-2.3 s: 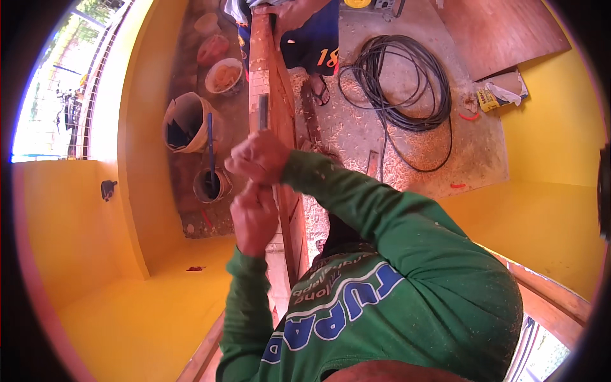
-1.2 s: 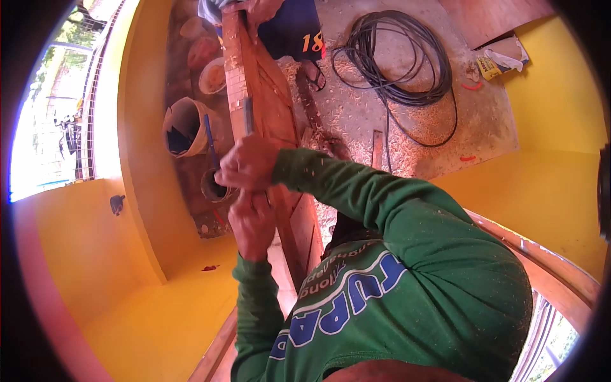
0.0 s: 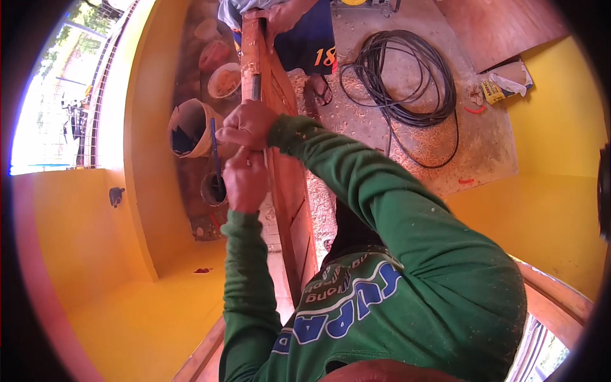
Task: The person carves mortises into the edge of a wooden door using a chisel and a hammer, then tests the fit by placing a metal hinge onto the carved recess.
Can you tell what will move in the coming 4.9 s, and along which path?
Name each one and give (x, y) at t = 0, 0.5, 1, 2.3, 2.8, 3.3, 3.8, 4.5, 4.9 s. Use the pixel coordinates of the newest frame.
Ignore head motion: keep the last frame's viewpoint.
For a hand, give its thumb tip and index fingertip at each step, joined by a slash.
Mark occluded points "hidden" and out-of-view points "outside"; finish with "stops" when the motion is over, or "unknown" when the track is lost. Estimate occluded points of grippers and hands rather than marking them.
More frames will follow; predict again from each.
wood chisel with black and yellow handle: (256, 117) (260, 152) (259, 130) (256, 128) (252, 120) (252, 118) (253, 116) (266, 131) (266, 114)
left hand: (258, 158)/(262, 155) (261, 197)/(270, 195) (259, 167)/(265, 161) (257, 170)/(263, 164) (254, 163)/(261, 154) (254, 156)/(260, 153) (255, 161)/(262, 154) (262, 170)/(268, 165) (267, 161)/(273, 156)
right hand: (226, 142)/(244, 137) (232, 186)/(250, 181) (231, 156)/(249, 154) (227, 152)/(243, 148) (223, 149)/(241, 141) (221, 146)/(241, 146) (225, 153)/(244, 149) (230, 152)/(248, 150) (232, 143)/(252, 140)

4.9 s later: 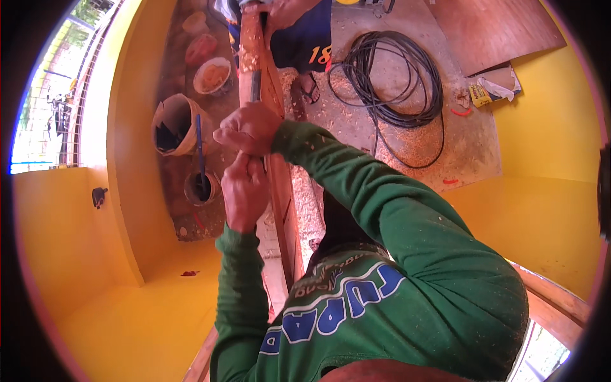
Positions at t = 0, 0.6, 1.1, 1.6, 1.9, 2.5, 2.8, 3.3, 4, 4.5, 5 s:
wood chisel with black and yellow handle: (255, 115) (254, 128) (242, 130) (242, 125) (246, 125) (255, 129) (251, 116) (229, 228) (221, 231) (225, 251) (213, 240)
left hand: (255, 164)/(261, 158) (252, 167)/(258, 159) (251, 171)/(255, 165) (244, 169)/(251, 162) (245, 157)/(251, 151) (256, 165)/(260, 156) (249, 152)/(253, 140) (269, 254)/(254, 246) (260, 255)/(242, 252) (250, 260)/(240, 268) (261, 244)/(242, 253)
right hand: (219, 145)/(239, 142) (219, 152)/(239, 150) (209, 154)/(234, 152) (205, 145)/(228, 146) (209, 141)/(231, 142) (218, 141)/(237, 134) (220, 126)/(234, 125) (250, 140)/(237, 130) (266, 97)/(229, 76) (264, 129)/(233, 116) (258, 121)/(229, 112)

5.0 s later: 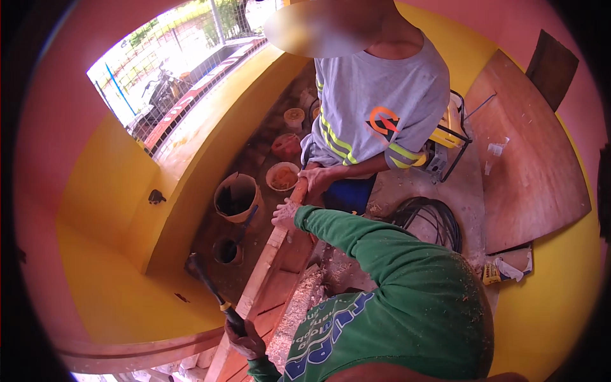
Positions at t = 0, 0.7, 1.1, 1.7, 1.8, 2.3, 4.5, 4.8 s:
wood chisel with black and yellow handle: (217, 295) (262, 324) (259, 333) (241, 305) (243, 307) (305, 309) (294, 293) (315, 266)
left hand: (244, 318)/(229, 315) (296, 327)/(286, 327) (282, 336)/(282, 336) (258, 300)/(265, 302) (259, 301)/(267, 304) (301, 301)/(300, 302) (321, 255)/(322, 259) (323, 249)/(325, 251)
right hand: (293, 240)/(278, 222) (275, 253)/(262, 238) (275, 263)/(264, 249) (282, 258)/(267, 244) (282, 256)/(267, 243) (280, 259)/(265, 248) (301, 79)/(245, 103) (257, 72)/(239, 77)

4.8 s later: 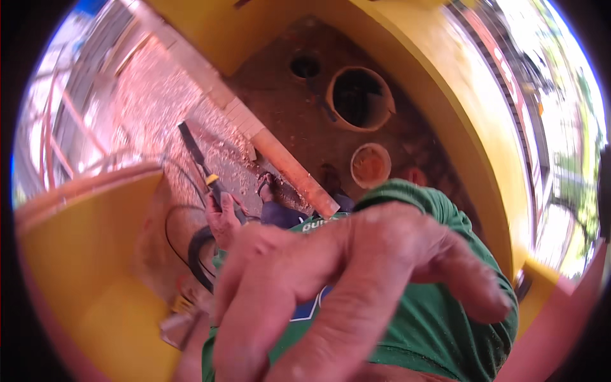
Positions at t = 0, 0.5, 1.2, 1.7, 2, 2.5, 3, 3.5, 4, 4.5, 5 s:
wood chisel with black and yellow handle: (207, 174) (261, 175) (265, 155) (253, 158) (242, 149) (251, 151) (250, 148) (251, 148) (248, 142) (259, 151) (262, 152)
left hand: (222, 191)/(224, 190) (290, 216)/(287, 212) (292, 184)/(291, 172) (287, 193)/(277, 187) (267, 188)/(264, 182) (272, 189)/(280, 187) (271, 189)/(282, 189) (271, 184)/(279, 177) (270, 176)/(278, 170) (277, 181)/(278, 171) (271, 169)/(272, 163)
right hand: (494, 287)/(468, 366) (297, 266)/(261, 251) (266, 202)/(278, 186) (250, 207)/(262, 188) (224, 193)/(240, 181) (237, 196)/(251, 182) (235, 197)/(254, 179) (242, 196)/(257, 181) (239, 194)/(252, 175) (246, 195)/(259, 177) (255, 200)/(264, 180)

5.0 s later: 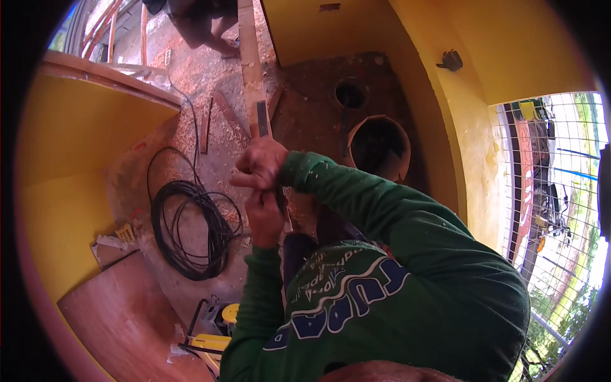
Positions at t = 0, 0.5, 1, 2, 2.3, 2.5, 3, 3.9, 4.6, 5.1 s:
wood chisel with black and yellow handle: (266, 143) (263, 137) (264, 137) (254, 126) (256, 126) (260, 126) (262, 127) (261, 133) (269, 138) (256, 140)
left hand: (265, 162)/(269, 159) (265, 172)/(269, 162) (265, 172)/(273, 168) (250, 165)/(257, 158) (250, 165)/(257, 159) (259, 168)/(268, 162) (266, 170)/(274, 165) (267, 169)/(278, 169) (275, 175)/(283, 174) (261, 173)/(270, 165)
right hand: (234, 179)/(253, 168) (228, 164)/(249, 154) (230, 171)/(252, 161) (218, 162)/(235, 149) (220, 160)/(243, 152) (226, 156)/(251, 144) (230, 165)/(254, 152) (230, 167)/(252, 156) (244, 172)/(263, 162) (239, 148)/(249, 140)

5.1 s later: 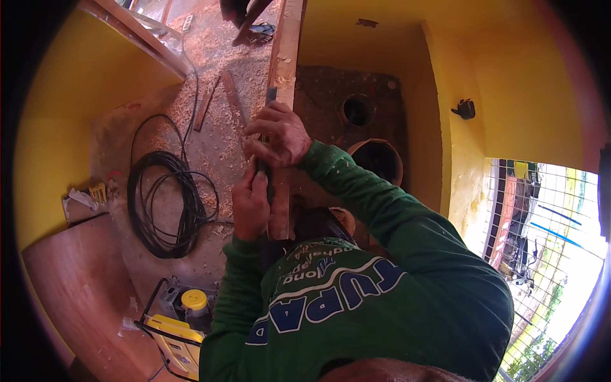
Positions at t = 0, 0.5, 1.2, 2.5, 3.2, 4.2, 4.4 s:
wood chisel with black and yellow handle: (266, 136) (278, 128) (275, 121) (169, 174) (175, 165) (190, 169) (196, 167)
left hand: (263, 170)/(273, 164) (272, 166)/(280, 163) (268, 161)/(274, 156) (194, 201)/(191, 198) (193, 196)/(189, 190) (195, 198)/(191, 193) (199, 197)/(195, 190)
right hand: (249, 139)/(259, 134) (251, 157)/(261, 153) (247, 159)/(259, 154) (262, 95)/(279, 64) (276, 110)/(302, 78) (293, 102)/(299, 81) (280, 103)/(282, 86)

